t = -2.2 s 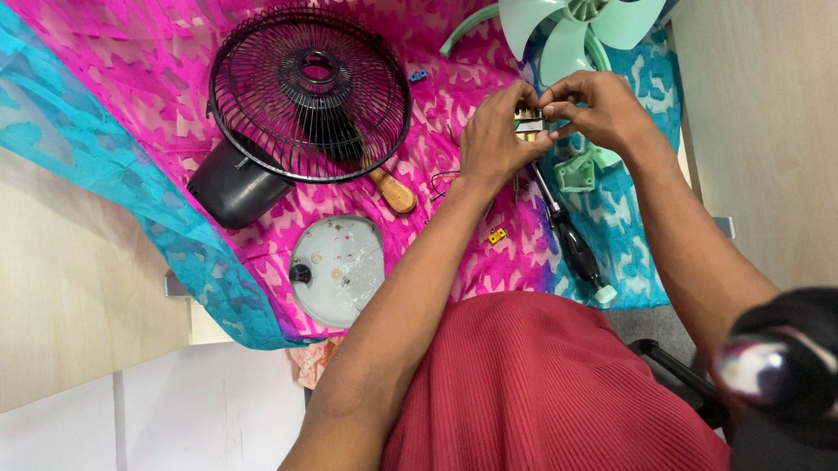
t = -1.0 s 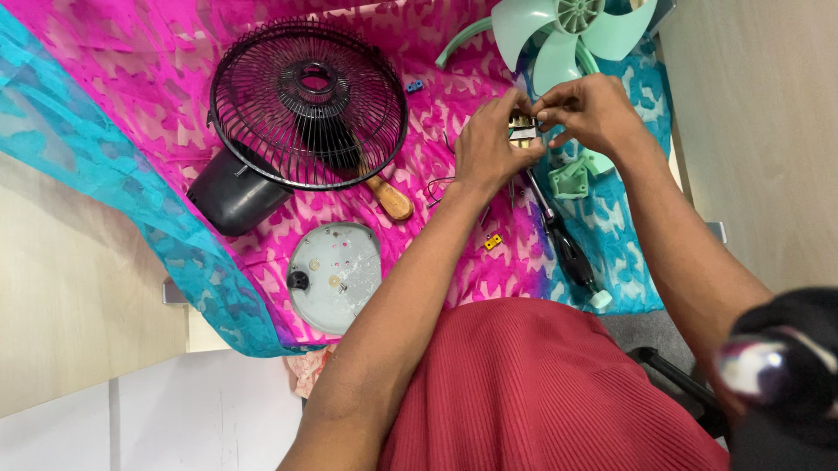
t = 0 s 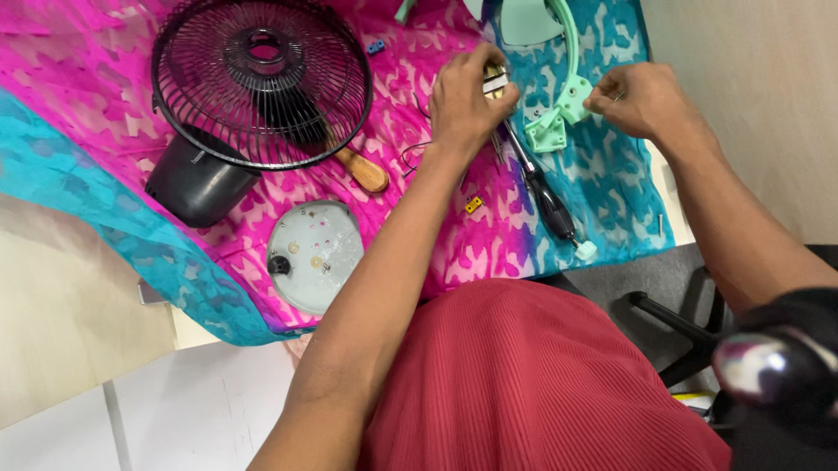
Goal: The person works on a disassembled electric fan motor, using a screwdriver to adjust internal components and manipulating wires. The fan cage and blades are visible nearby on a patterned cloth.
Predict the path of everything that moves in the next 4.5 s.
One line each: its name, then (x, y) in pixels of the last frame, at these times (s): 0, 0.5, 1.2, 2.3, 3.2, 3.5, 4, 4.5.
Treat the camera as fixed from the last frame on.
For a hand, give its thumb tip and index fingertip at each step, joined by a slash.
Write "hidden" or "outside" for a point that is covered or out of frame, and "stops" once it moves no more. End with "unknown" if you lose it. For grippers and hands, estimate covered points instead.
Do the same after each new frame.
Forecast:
small metal fan motor with wires: (495, 84) (491, 85) (484, 77) (488, 65) (481, 68) (479, 68) (486, 67) (488, 76)
black-handled screwdriver: (536, 181) (536, 181) (541, 162) (545, 145) (550, 129) (559, 119) stops
left hand: (508, 86)/(495, 62) (506, 87)/(489, 59) (498, 79)/(480, 53) (502, 58)/(488, 49) (498, 55)/(479, 49) (496, 53)/(476, 50) (498, 51)/(475, 52) (513, 92)/(473, 50)
right hand: (589, 103)/(601, 98) (585, 163)/(587, 146) (537, 176)/(562, 168) (541, 158)/(552, 152) (554, 153)/(572, 133) (562, 137)/(568, 127) (566, 144)/(579, 117) (565, 140)/(577, 119)

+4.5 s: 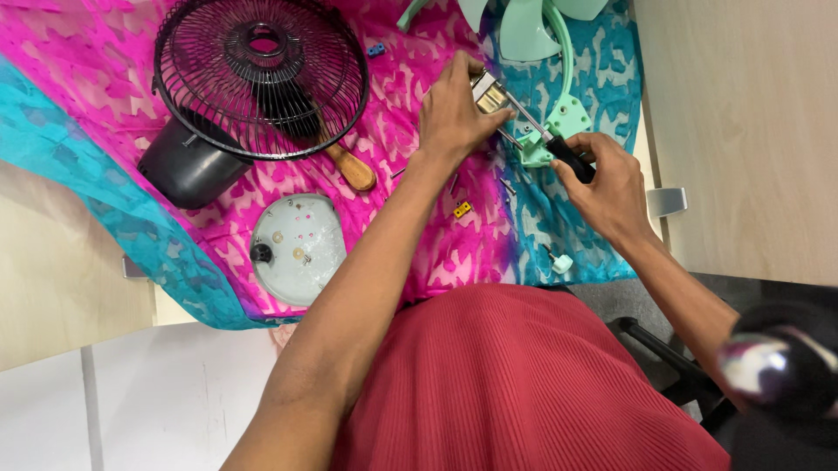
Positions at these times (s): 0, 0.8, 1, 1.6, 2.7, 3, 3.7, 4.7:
black-handled screwdriver: (554, 144) (560, 141) (559, 143) (566, 137) (570, 135) (574, 124) (558, 133) (566, 117)
right hand: (556, 164)/(570, 145) (563, 156)/(570, 141) (561, 160)/(569, 154) (582, 144)/(583, 159) (583, 167)/(591, 136) (590, 145)/(599, 115) (582, 175)/(600, 144) (617, 129)/(624, 120)

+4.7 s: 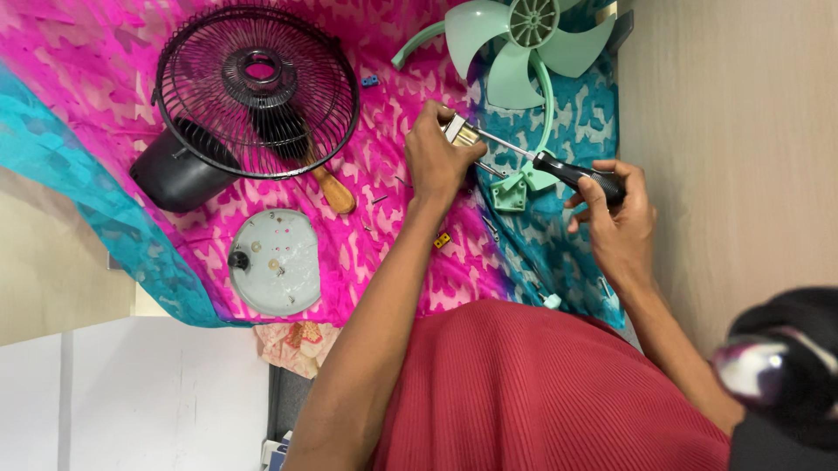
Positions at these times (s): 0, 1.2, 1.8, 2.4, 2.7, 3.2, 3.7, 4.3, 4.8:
black-handled screwdriver: (542, 161) (544, 137) (542, 136) (538, 146) (543, 136) (538, 139) (536, 139) (534, 139) (532, 132)
left hand: (481, 145)/(450, 117) (478, 134)/(443, 113) (479, 132)/(442, 111) (476, 132)/(441, 112) (476, 132)/(439, 112) (476, 128)/(440, 109) (475, 129)/(440, 114) (475, 127)/(441, 114) (478, 128)/(434, 89)
right hand: (587, 179)/(593, 170) (598, 166)/(607, 137) (610, 138)/(605, 161) (599, 146)/(587, 163) (599, 146)/(599, 127) (586, 155)/(591, 150) (585, 151)/(593, 147) (598, 131)/(592, 147) (583, 136)/(581, 134)

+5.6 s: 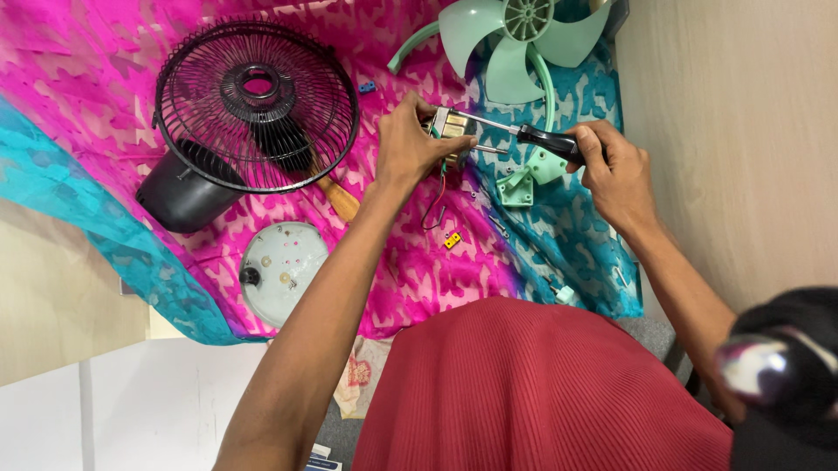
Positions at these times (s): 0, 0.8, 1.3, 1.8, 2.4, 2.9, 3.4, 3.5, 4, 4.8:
left hand: (470, 142)/(428, 112) (473, 138)/(436, 103) (469, 140)/(422, 113) (466, 141)/(424, 118) (467, 149)/(428, 99) (470, 142)/(420, 90) (465, 141)/(430, 119) (468, 137)/(431, 114) (470, 135)/(435, 99) (471, 136)/(438, 104)
right hand: (580, 128)/(565, 140) (577, 129)/(564, 140) (594, 122)/(595, 121) (580, 115)/(586, 110) (596, 110)/(595, 126) (591, 105)/(591, 125) (585, 109)/(582, 130) (565, 120)/(565, 145) (555, 151)/(556, 127) (562, 151)/(557, 118)

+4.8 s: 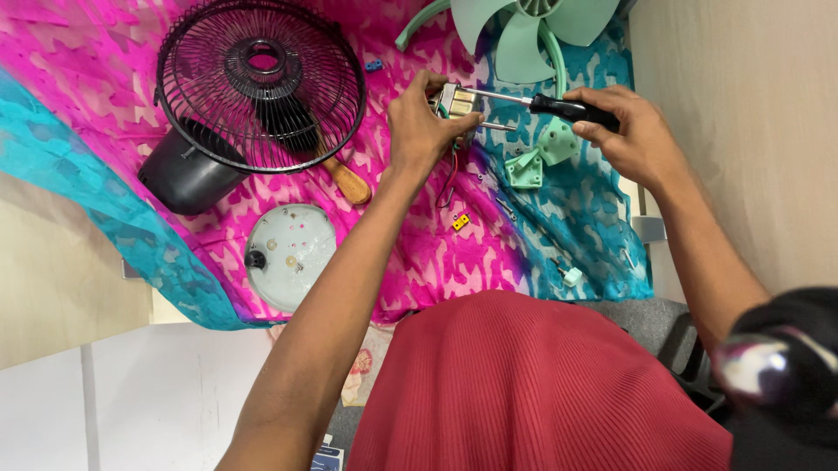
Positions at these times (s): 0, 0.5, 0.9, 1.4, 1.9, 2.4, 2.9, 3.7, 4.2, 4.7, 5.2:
black-handled screwdriver: (540, 103) (537, 109) (539, 103) (538, 109) (538, 102) (541, 93) (542, 98) (545, 71) (543, 94) (540, 96) (539, 86)
left hand: (478, 115)/(444, 82) (475, 116)/(442, 80) (474, 116)/(442, 79) (476, 116)/(441, 79) (474, 116)/(441, 79) (474, 121)/(433, 65) (477, 119)/(451, 83) (477, 111)/(444, 70) stops
right hand: (571, 132)/(567, 97) (567, 137)/(564, 104) (568, 136)/(566, 98) (583, 107)/(567, 112) (600, 98)/(596, 102) (607, 90)/(603, 80) (599, 109)/(594, 91) (604, 54)/(599, 77) (603, 98)/(602, 88) (620, 70)/(602, 113) (612, 62)/(605, 83)

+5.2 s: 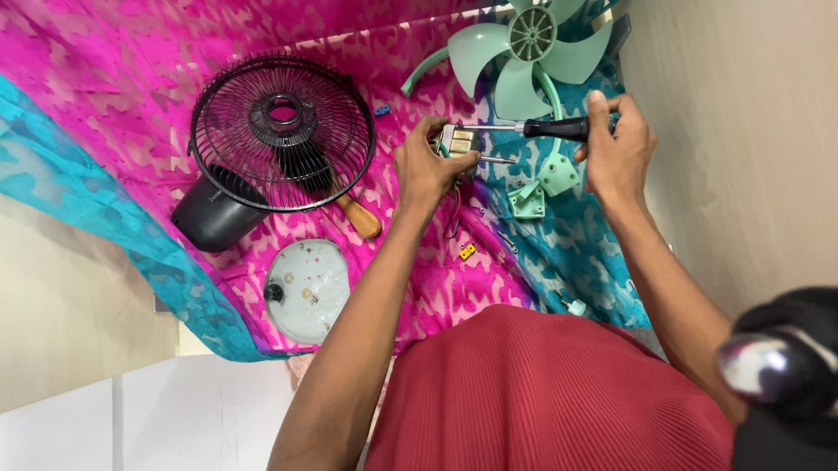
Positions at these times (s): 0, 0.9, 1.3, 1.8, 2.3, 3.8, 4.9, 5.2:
black-handled screwdriver: (533, 128) (534, 138) (533, 136) (530, 138) (531, 145) (523, 134) (519, 146) (520, 143)
right hand: (599, 107)/(594, 125) (592, 132)/(581, 138) (595, 133)/(590, 134) (581, 137)/(597, 127) (570, 146)/(561, 143) (569, 136)/(567, 127) (550, 160)/(550, 138) (548, 156)/(546, 135)

